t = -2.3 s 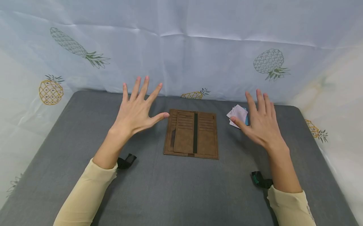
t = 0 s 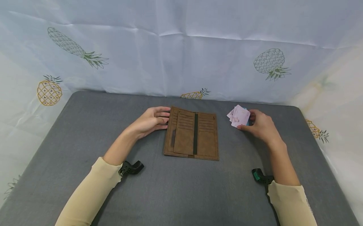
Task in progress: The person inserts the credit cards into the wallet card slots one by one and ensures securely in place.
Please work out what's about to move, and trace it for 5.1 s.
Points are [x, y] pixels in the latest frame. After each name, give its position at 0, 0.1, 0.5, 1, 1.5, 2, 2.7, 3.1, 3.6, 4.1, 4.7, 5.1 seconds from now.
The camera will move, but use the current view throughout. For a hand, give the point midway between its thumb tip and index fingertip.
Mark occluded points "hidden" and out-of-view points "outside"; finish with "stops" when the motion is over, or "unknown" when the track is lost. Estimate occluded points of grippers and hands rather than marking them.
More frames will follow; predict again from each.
pink floral card: [240, 117] [241, 117] [242, 119] [230, 108] [222, 113] [213, 118] [209, 125] [208, 128] [208, 131] [209, 133] stops
right hand: [246, 120] [247, 120] [253, 115] [242, 103] [232, 107] [222, 113] [216, 119] [214, 124] [213, 132] [213, 132] [236, 116] [246, 115]

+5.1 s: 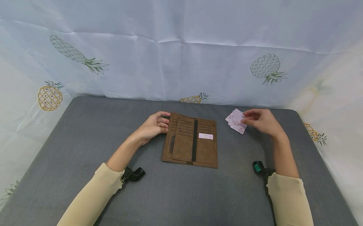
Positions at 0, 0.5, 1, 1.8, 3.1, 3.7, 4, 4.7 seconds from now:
brown leather wallet: [191, 140] [191, 140] [191, 140] [191, 140] [191, 141] [189, 148] stops
pink floral card: [239, 122] [239, 122] [240, 122] [214, 116] [192, 126] [189, 133] [188, 135] [186, 138]
right hand: [244, 118] [247, 122] [249, 118] [224, 113] [201, 124] [196, 131] [195, 134] [192, 138]

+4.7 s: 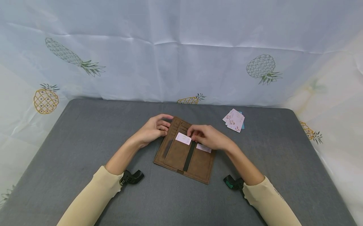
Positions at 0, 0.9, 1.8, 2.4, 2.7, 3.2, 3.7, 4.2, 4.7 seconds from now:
pink floral card: [235, 121] [235, 121] [235, 121] [235, 121] [236, 122] [238, 120] [217, 125] [207, 133] [206, 135]
right hand: [190, 138] [189, 140] [234, 115] [244, 118] [242, 122] [247, 118] [228, 119] [214, 128] [214, 131]

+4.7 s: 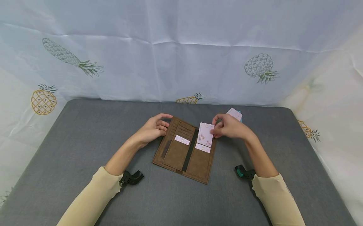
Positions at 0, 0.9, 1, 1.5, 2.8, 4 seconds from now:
pink floral card: [205, 134] [205, 141] [205, 142] [205, 143] [205, 146] [205, 146]
pink floral card: [234, 115] [234, 115] [234, 115] [234, 115] [233, 118] [220, 113]
right hand: [213, 130] [212, 141] [212, 142] [211, 141] [236, 117] [228, 109]

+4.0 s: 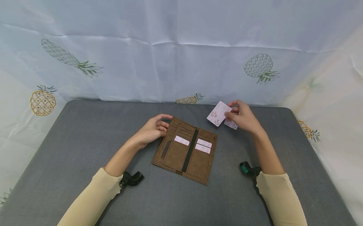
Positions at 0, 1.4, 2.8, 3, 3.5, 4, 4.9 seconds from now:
pink floral card: [220, 114] [189, 130] [186, 138] [185, 138] [184, 139] [185, 140] [185, 135]
right hand: [227, 109] [196, 128] [190, 140] [189, 141] [189, 141] [189, 142] [227, 116]

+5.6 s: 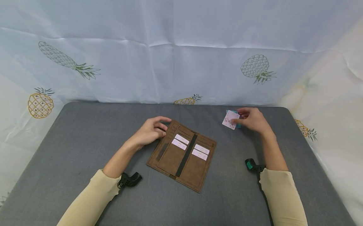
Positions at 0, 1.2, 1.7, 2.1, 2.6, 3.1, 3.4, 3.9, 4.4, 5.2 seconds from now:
brown leather wallet: [183, 155] [184, 146] stops
pink floral card: [231, 120] [218, 116] [206, 125] [205, 125] [204, 127] [203, 132] stops
right hand: [236, 116] [225, 112] [211, 119] [210, 120] [209, 122] [207, 132] [207, 135] [207, 133] [216, 121] [235, 114]

